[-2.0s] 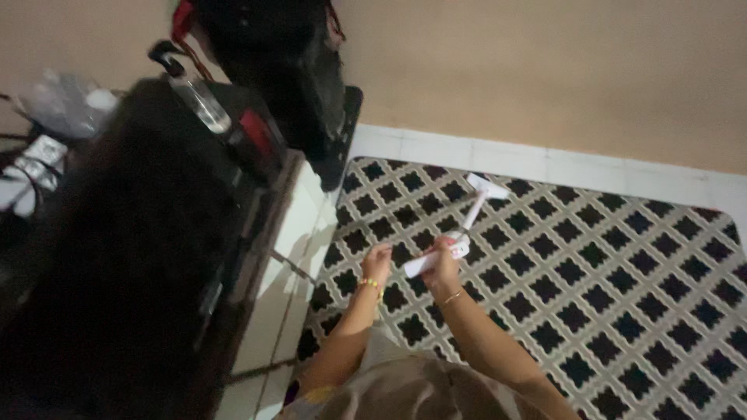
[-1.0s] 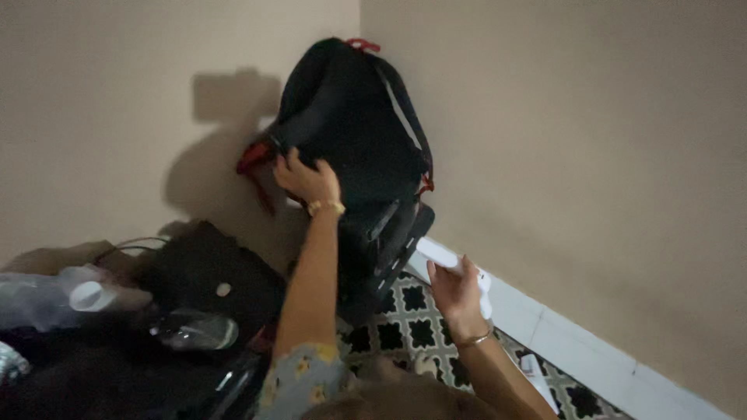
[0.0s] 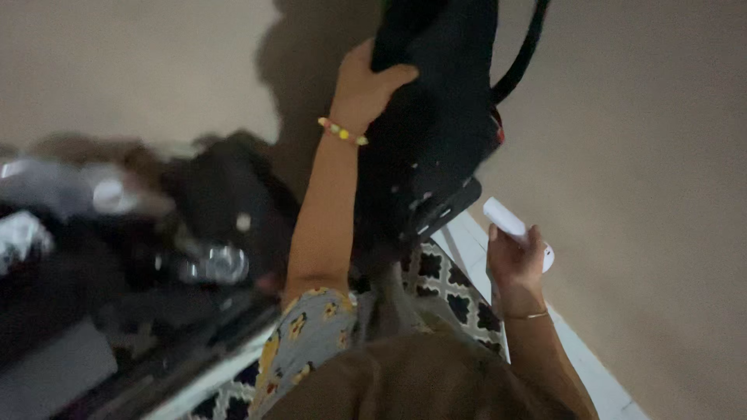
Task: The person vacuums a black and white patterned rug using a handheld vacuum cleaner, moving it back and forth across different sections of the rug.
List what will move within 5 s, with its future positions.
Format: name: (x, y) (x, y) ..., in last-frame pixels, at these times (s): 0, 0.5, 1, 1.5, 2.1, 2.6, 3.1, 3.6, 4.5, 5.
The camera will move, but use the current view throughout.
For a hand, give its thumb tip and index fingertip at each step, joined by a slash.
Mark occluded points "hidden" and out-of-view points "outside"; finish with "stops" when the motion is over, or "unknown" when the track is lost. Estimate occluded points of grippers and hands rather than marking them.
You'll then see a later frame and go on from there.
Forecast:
white stick vacuum cleaner: (514, 251) (488, 266) (488, 297) (511, 304) (488, 294) (499, 303) outside outside outside outside
black backpack with red straps: (434, 76) (266, 87) (269, 149) (320, 200) (314, 197) (344, 254) stops
left hand: (412, 73)/(400, 49) (309, 134)/(284, 131) (333, 200)/(322, 211) (362, 255)/(352, 255) (358, 239)/(343, 232) (437, 249)/(436, 238) (434, 374)/(444, 367) outside outside outside
right hand: (535, 230)/(521, 224) (524, 211)/(509, 207) (522, 229)/(501, 225) (570, 248)/(539, 241) (528, 233)/(511, 227) (499, 281)/(483, 275) outside outside outside outside

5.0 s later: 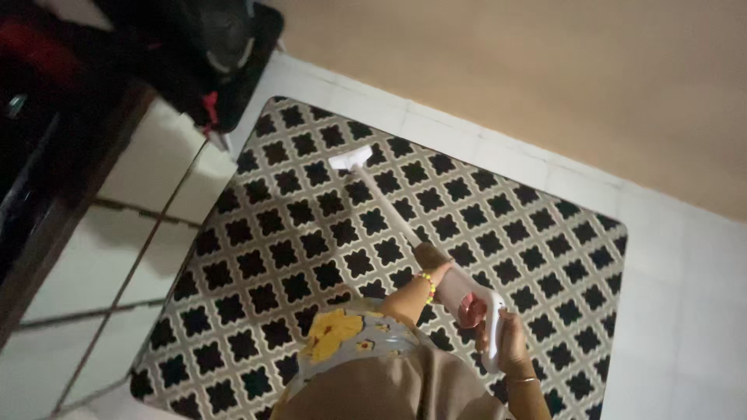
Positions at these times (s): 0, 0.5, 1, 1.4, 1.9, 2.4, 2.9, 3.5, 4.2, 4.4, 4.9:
white stick vacuum cleaner: (431, 258) (444, 247) (472, 177) (443, 131) (435, 98) (415, 99) (417, 107) (458, 121) (462, 137) (439, 128) (389, 93)
left hand: (456, 238)/(461, 244) (469, 237)/(471, 239) (491, 161)/(493, 165) (449, 111)/(451, 115) (422, 171)/(424, 177) (438, 199)/(435, 200) (454, 177)/(443, 175) (473, 182)/(468, 180) (491, 217)/(489, 211) (476, 201)/(476, 196) (424, 146)/(421, 143)
right hand: (505, 309)/(483, 319) (520, 263)/(502, 281) (539, 166)/(530, 182) (507, 112)/(499, 124) (466, 92)/(468, 100) (440, 97)/(440, 108) (435, 102)/(441, 113) (489, 126)/(479, 128) (496, 160)/(487, 149) (471, 150)/(460, 141) (421, 117)/(414, 105)

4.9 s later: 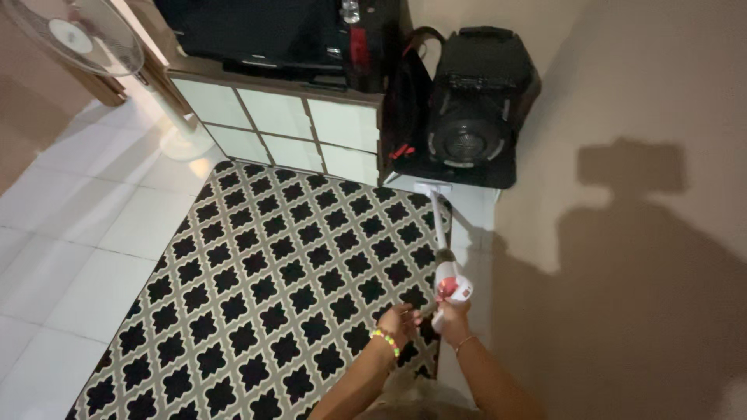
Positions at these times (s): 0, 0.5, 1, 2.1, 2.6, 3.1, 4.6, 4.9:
white stick vacuum cleaner: (445, 258) (426, 230) (422, 209) (423, 208) (415, 223) (406, 226) (415, 212) (410, 209)
left hand: (406, 302)/(414, 302) (382, 255)/(389, 257) (393, 226)/(390, 219) (396, 244)/(394, 243) (389, 249)/(389, 249) (397, 262)/(398, 262) (356, 246)/(355, 247) (351, 247)/(351, 248)
right hand: (436, 294)/(448, 286) (417, 260)/(423, 253) (412, 236)/(416, 233) (420, 232)/(421, 235) (412, 245)/(413, 251) (399, 257)/(397, 267) (410, 237)/(418, 248) (405, 230)/(407, 241)

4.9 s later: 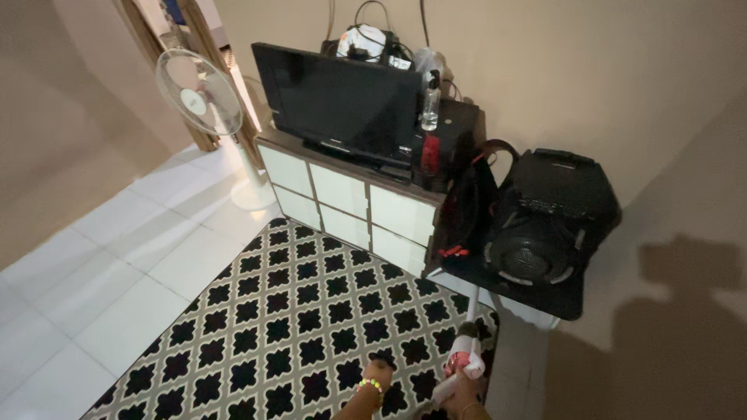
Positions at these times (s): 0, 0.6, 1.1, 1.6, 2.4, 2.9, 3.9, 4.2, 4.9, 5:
white stick vacuum cleaner: (468, 331) (458, 345) (455, 359) (465, 354) (471, 337) (466, 330) (484, 376) (497, 398) (535, 384) (542, 380)
left hand: (394, 361)/(393, 360) (396, 360)/(390, 356) (422, 360)/(417, 354) (430, 353)/(428, 340) (414, 379)/(406, 362) (398, 371)/(390, 356) (416, 395)/(412, 378) (426, 411)/(425, 391) (455, 388)/(448, 370) (459, 383)/(453, 366)
right hand: (458, 356)/(458, 368) (447, 373)/(441, 380) (450, 395)/(448, 399) (457, 386)/(453, 391) (461, 366)/(452, 371) (462, 354)/(455, 360) (488, 418)/outside outside outside (540, 419)/outside

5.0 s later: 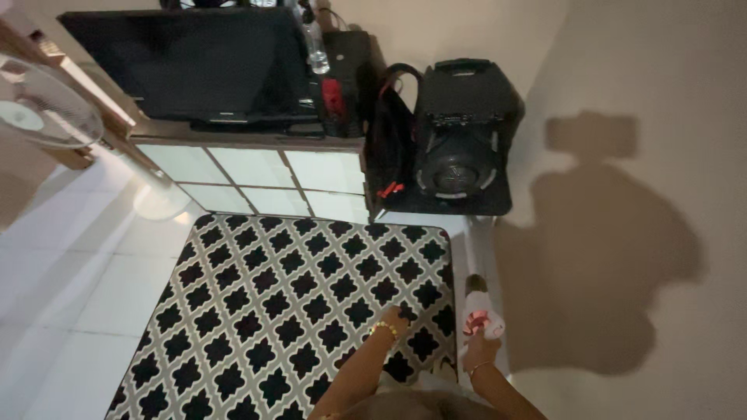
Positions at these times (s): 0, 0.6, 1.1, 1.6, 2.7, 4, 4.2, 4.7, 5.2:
white stick vacuum cleaner: (476, 285) (471, 274) (467, 270) (467, 294) (452, 312) (480, 313) (484, 314) (477, 313) (470, 301)
left hand: (412, 316)/(403, 303) (398, 308)/(390, 300) (391, 321)/(382, 319) (390, 332)/(381, 325) (382, 367)/(374, 358) (404, 377)/(393, 364) stops
right hand: (481, 317)/(492, 326) (472, 300)/(481, 306) (460, 292)/(470, 297) (463, 319)/(473, 321) (454, 347)/(454, 341) (525, 336)/(509, 334) (534, 334)/(516, 333) (528, 333)/(502, 336) (512, 316)/(481, 323)

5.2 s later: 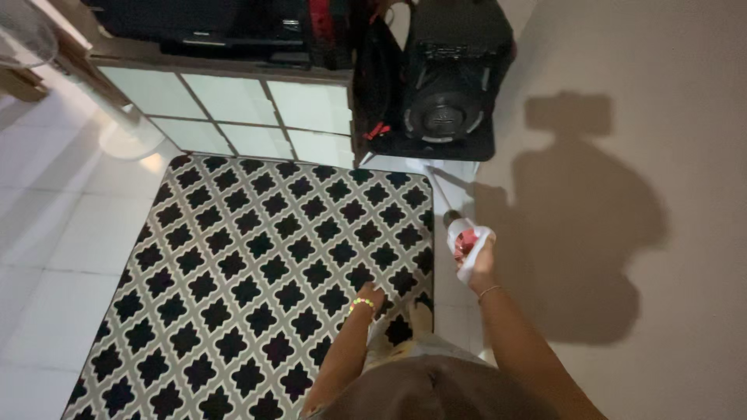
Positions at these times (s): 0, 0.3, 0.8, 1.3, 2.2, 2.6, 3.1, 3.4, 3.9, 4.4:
white stick vacuum cleaner: (453, 219) (450, 207) (439, 209) (443, 200) (411, 210) (410, 231) (430, 249) (434, 283) (449, 310) (448, 311)
left hand: (386, 286)/(376, 280) (378, 282)/(366, 277) (381, 281)/(373, 283) (369, 284)/(360, 281) (359, 286)/(354, 280) (352, 300)/(349, 297) (363, 321)/(359, 316) (380, 328)/(373, 323) (421, 363)/(411, 354) (396, 374)/(386, 370)
right hand: (490, 231)/(462, 238) (489, 219)/(458, 224) (485, 220)/(458, 226) (491, 203)/(461, 216) (445, 210)/(416, 225) (452, 235)/(426, 237) (480, 267)/(453, 267) (484, 297)/(454, 306) (488, 340)/(462, 338) (486, 346)/(462, 344)

